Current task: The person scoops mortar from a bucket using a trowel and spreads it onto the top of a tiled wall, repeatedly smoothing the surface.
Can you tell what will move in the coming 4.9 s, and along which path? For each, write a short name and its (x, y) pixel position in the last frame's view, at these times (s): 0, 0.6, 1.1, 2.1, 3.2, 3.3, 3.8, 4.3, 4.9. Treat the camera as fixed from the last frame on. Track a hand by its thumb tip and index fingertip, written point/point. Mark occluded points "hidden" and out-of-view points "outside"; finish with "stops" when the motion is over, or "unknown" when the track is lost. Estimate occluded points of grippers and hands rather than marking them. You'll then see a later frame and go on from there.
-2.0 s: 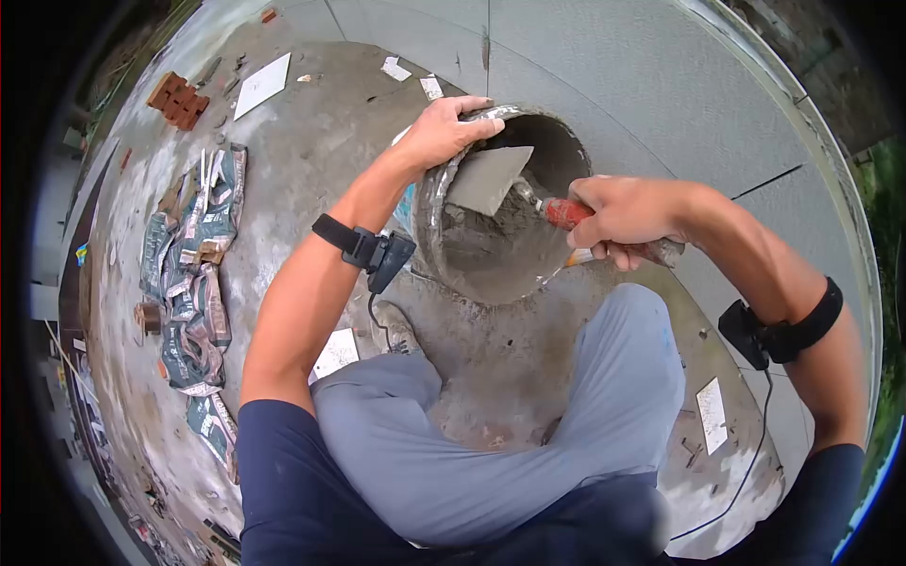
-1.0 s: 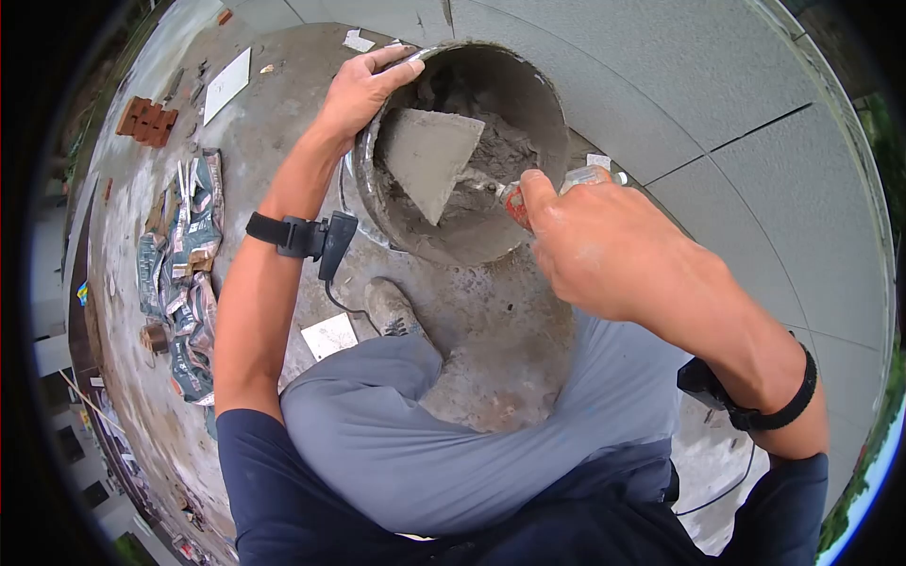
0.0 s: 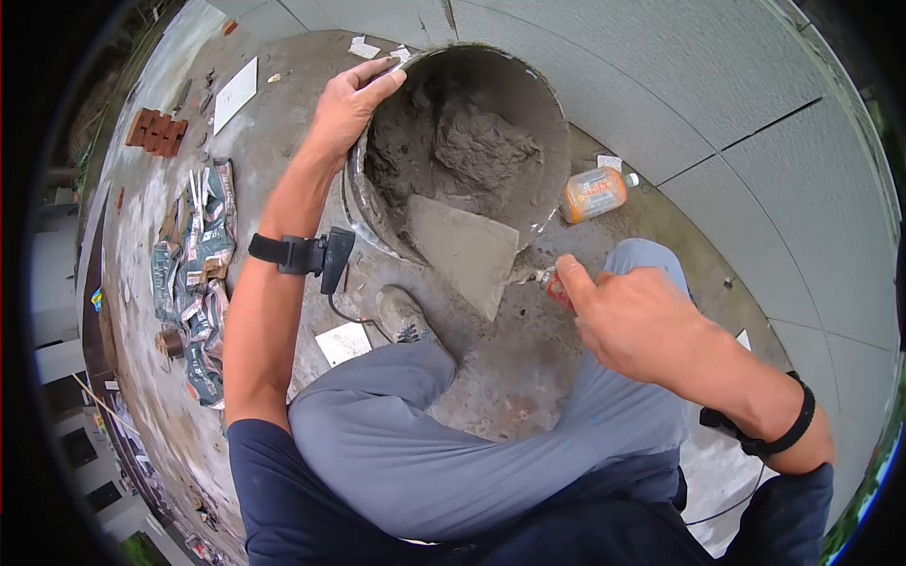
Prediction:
red-handled trowel: (503, 269) (501, 259) (495, 260) (473, 246) (496, 191) (509, 162) (505, 201) (565, 200) (481, 287)
mortar bucket: (459, 156) (453, 156) (451, 154) (448, 156) (468, 167) (476, 169) (483, 165) (472, 162) (465, 156)
left hand: (398, 74)/(396, 64) (396, 75)/(393, 66) (389, 75)/(387, 65) (382, 77)/(380, 69) (410, 80)/(422, 69) (420, 78)/(429, 69) (428, 73)/(437, 66) (394, 78)/(404, 69) (381, 79)/(392, 68)
right hand: (597, 317)/(576, 262) (602, 305)/(579, 248) (597, 307)/(569, 248) (601, 282)/(559, 222) (602, 255)/(590, 217) (620, 225)/(604, 188) (628, 273)/(605, 237) (609, 304)/(579, 265) (487, 403)/(494, 343)

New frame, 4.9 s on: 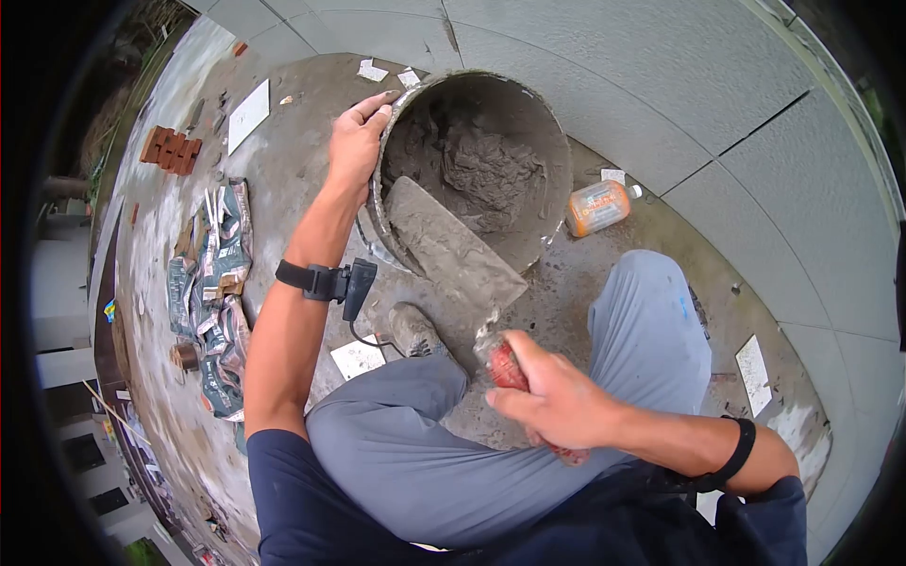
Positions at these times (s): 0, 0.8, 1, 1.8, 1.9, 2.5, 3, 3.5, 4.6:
red-handled trowel: (484, 297) (481, 312) (501, 277) (511, 224) (511, 218) (547, 242) (573, 127) (523, 183) (513, 212)
mortar bucket: (470, 177) (469, 175) (473, 177) (467, 176) (467, 176) (462, 170) (456, 176) (448, 179) (438, 170)
right hand: (491, 404)/(498, 350) (514, 390)/(517, 341) (541, 358)/(533, 314) (569, 243)/(550, 235) (570, 239)/(550, 228) (645, 274)/(628, 255) (648, 172)/(627, 140) (575, 194)/(556, 186) (571, 263)/(565, 238)

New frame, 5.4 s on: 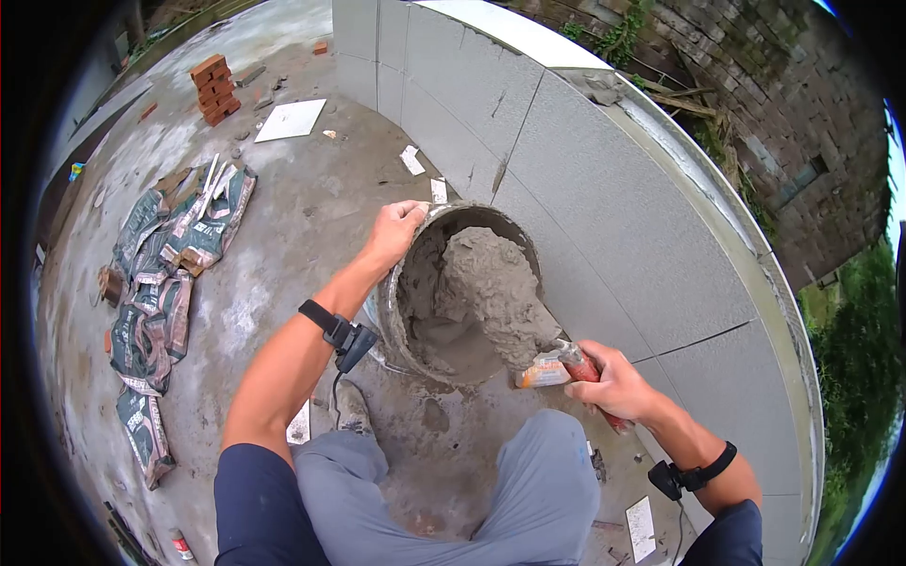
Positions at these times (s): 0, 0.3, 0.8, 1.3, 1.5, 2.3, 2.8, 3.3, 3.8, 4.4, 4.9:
red-handled trowel: (535, 333) (637, 261) (712, 162) (610, 279) (530, 276) (478, 347) (558, 324) (747, 183) (668, 248) (501, 292) (465, 342)
mortar bucket: (459, 294) (471, 299) (476, 301) (471, 302) (468, 302) (466, 306) (469, 304) (481, 308) (474, 307) (470, 308) (462, 307)
left hand: (425, 208)/(430, 210) (435, 215)/(438, 212) (447, 223)/(443, 217) (451, 230)/(442, 221) (455, 233)/(447, 221) (462, 238)/(450, 223) (452, 217)/(445, 216) (460, 226)/(453, 222) (457, 224)/(446, 220) (471, 237)/(456, 224) (455, 236)/(443, 224)
right hand: (568, 391)/(566, 367) (674, 332)/(664, 305) (731, 208)/(734, 194) (647, 337)/(650, 312) (562, 308)/(562, 301) (498, 380)/(505, 369) (596, 374)/(602, 362) (761, 240)/(767, 228) (698, 318)/(709, 297) (530, 326)/(520, 308) (477, 371)/(478, 359)

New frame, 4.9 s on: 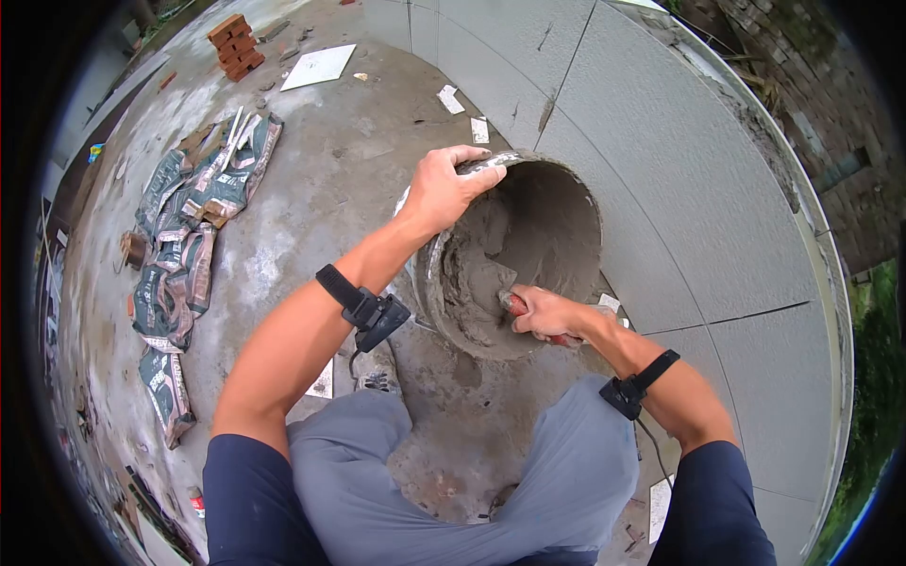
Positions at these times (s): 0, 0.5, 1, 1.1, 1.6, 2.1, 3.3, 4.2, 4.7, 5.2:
red-handled trowel: (503, 294) (541, 289) (836, 242) (855, 230) (856, 204) (550, 252) (550, 301) (760, 89) (654, 247) (565, 201)
mortar bucket: (503, 255) (507, 249) (508, 240) (510, 241) (518, 249) (516, 252) (518, 253) (525, 257) (524, 256) (518, 252)
left hand: (497, 170)/(482, 158) (481, 147)/(479, 151) (457, 140)/(458, 147) (459, 142)/(460, 148) (483, 156)/(473, 149) (511, 171)/(489, 158) (517, 177)/(496, 162) (499, 162)/(490, 153) (495, 160)/(487, 154) (503, 157)/(492, 157)
right hand: (514, 328)/(517, 314) (560, 345)/(561, 326) (844, 315)/(833, 291) (860, 285)/(858, 280) (859, 281)/(868, 268) (579, 280)/(574, 271) (565, 349)/(576, 336) (781, 144)/(780, 130) (694, 331)/(692, 297) (587, 233)/(586, 229)

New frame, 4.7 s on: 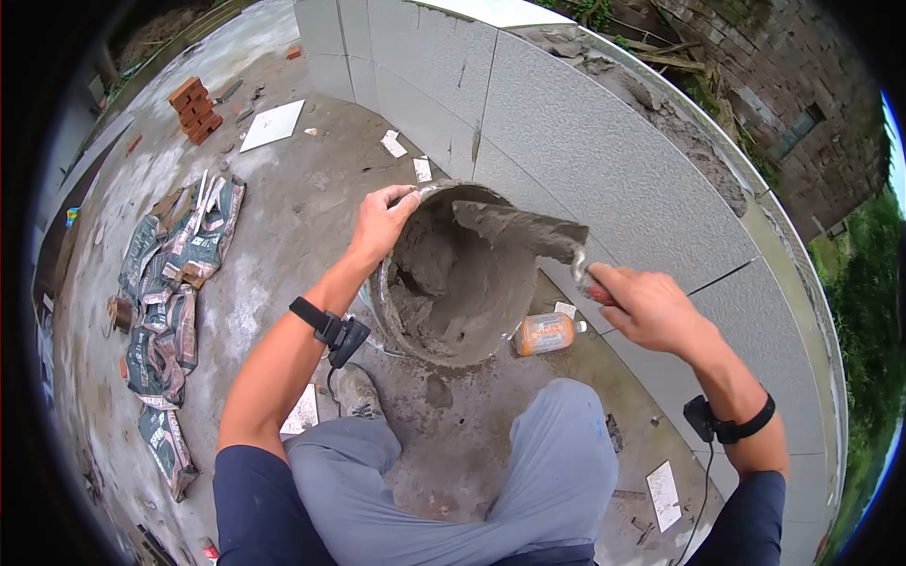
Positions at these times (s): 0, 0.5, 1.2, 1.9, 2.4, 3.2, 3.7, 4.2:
red-handled trowel: (555, 243) (486, 222) (497, 272) (488, 329) (464, 340) (463, 336) (546, 274) (666, 47)
mortar bucket: (454, 275) (448, 272) (451, 277) (460, 287) (462, 296) (453, 280) (443, 259) (444, 260)
left hand: (416, 197)/(412, 194) (421, 195)/(416, 195) (440, 208)/(426, 199) (456, 213)/(438, 201) (476, 228)/(457, 210) (441, 203)/(427, 190) (405, 176)/(402, 178) (411, 180)/(406, 181)
right hand: (610, 309)/(601, 280) (509, 245)/(509, 242) (549, 302)/(529, 284) (517, 351)/(508, 339) (485, 367)/(481, 350) (488, 374)/(491, 352) (589, 337)/(584, 294) (704, 96)/(703, 83)

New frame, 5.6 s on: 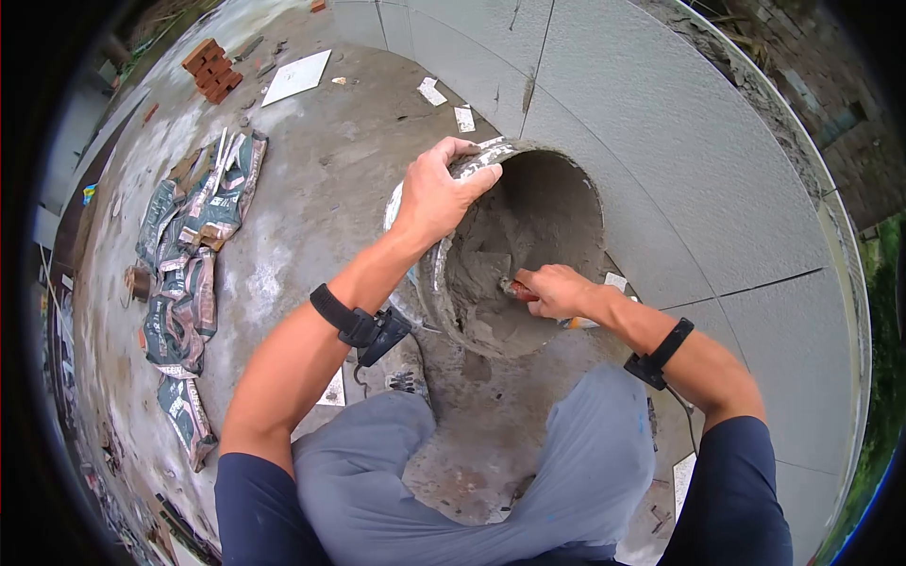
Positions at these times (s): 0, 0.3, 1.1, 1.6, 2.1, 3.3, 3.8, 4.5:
red-handled trowel: (501, 280) (499, 281) (822, 211) (856, 164) (589, 222) (513, 287) (694, 292) (862, 190)
left hand: (497, 171)/(475, 152) (502, 166)/(479, 149) (456, 123)/(453, 133) (464, 133)/(453, 138) (482, 142)/(464, 140) (502, 174)/(483, 163) (470, 138)/(463, 141) (475, 152)/(463, 150)
right hand: (537, 305)/(527, 288) (514, 315)/(521, 308) (845, 302)/(834, 274) (865, 236)/(870, 220) (643, 278)/(639, 258) (540, 327)/(538, 309) (726, 371)/(723, 344) (874, 259)/(876, 245)

